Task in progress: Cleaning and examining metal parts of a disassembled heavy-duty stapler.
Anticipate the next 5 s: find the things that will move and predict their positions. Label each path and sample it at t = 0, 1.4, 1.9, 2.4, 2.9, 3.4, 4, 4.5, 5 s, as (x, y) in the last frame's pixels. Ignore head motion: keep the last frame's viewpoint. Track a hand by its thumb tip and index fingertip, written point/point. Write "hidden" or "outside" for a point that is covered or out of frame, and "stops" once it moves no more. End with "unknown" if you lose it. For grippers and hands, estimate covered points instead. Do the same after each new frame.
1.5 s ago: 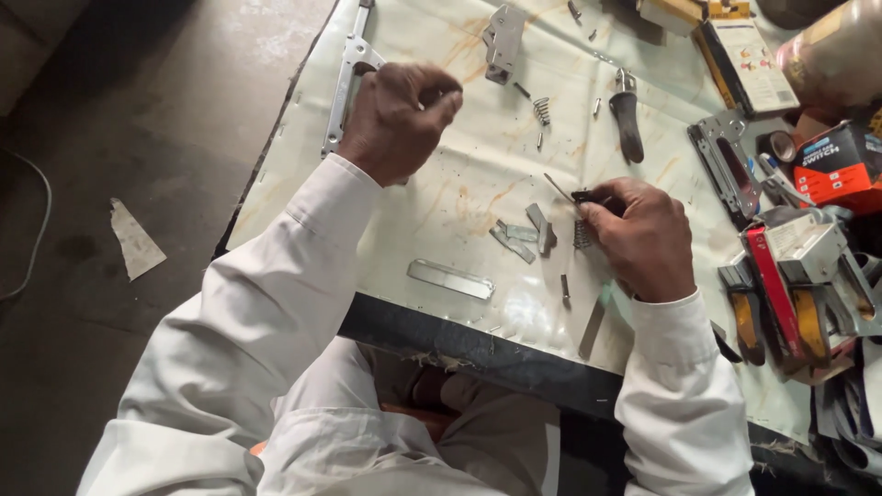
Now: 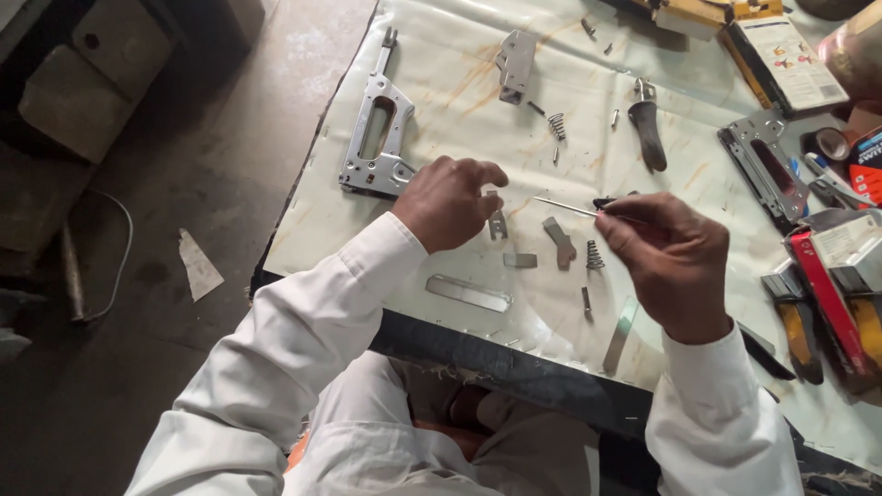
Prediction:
red-handled screwdriver: (601, 215) (563, 256) (569, 252) (566, 253) (611, 223) (643, 256) (585, 258) (586, 247) (575, 243)
small rectangular metal plate: (520, 260) (520, 260) (520, 260) (520, 260) (520, 260) (518, 238) (491, 199) (501, 213) (501, 213)
flat metal strip: (564, 254) (564, 254) (564, 254) (564, 254) (564, 254) (564, 254) hidden hidden (545, 246)
left hand: (498, 201)/(497, 187) (481, 228)/(474, 221) (483, 228)/(477, 219) (483, 228)/(477, 219) (508, 243)/(503, 238) (513, 244)/(504, 230) (489, 192)/(489, 160) (481, 169)/(492, 138) (478, 159)/(487, 130)
right hand: (603, 222)/(609, 213) (557, 255)/(563, 250) (561, 249)/(567, 247) (559, 251)/(564, 248) (606, 217)/(612, 220) (634, 205)/(627, 230) (566, 267)/(575, 264) (562, 245)/(571, 239) (557, 260)/(570, 256)

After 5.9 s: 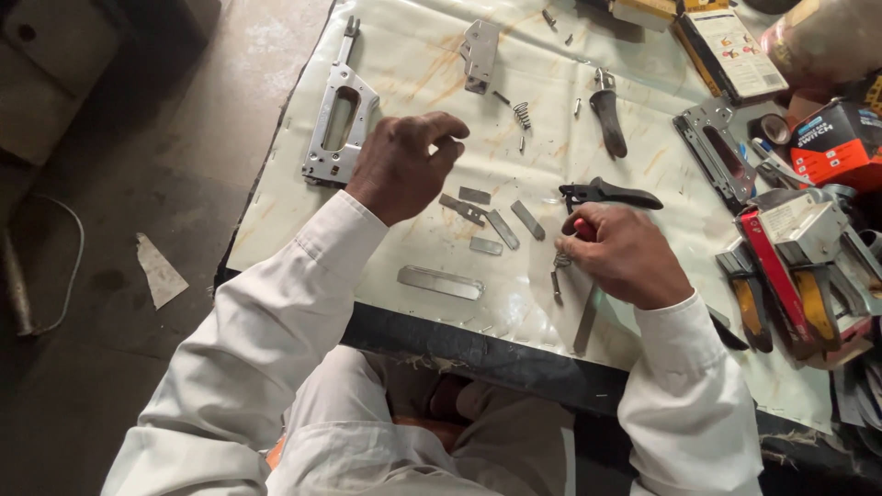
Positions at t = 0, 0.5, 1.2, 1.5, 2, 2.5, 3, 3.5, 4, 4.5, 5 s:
red-handled screwdriver: (580, 227) (550, 217) (522, 221) (525, 226) (525, 224) (502, 233) (502, 241) (543, 193) (620, 143) (774, 47) (661, 206)
notched flat metal plate: (463, 209) (463, 209) (465, 217) (469, 217) (472, 211) (473, 210) (498, 182) (511, 208) (577, 164) hidden hidden
flat metal strip: (528, 220) (521, 221) (496, 227) (500, 228) (501, 236) hidden hidden hidden hidden hidden hidden
left hand: (458, 144)/(462, 133) (456, 142)/(459, 130) (459, 201)/(455, 186) (451, 215)/(444, 206) (469, 213)/(461, 195) (463, 211)/(464, 198) (485, 192)/(480, 180) (496, 210)/(494, 198) (522, 191)/(512, 184) (515, 175)/(510, 171) (425, 146)/(445, 127)
right hand: (557, 242)/(570, 241) (537, 232)/(548, 226) (506, 234)/(521, 226) (512, 239)/(518, 226) (512, 246)/(524, 233) (494, 252)/(500, 242) (503, 253)/(502, 234) (527, 204)/(529, 198) (598, 157)/(598, 146) (760, 54)/(759, 50) (653, 211)/(658, 198)

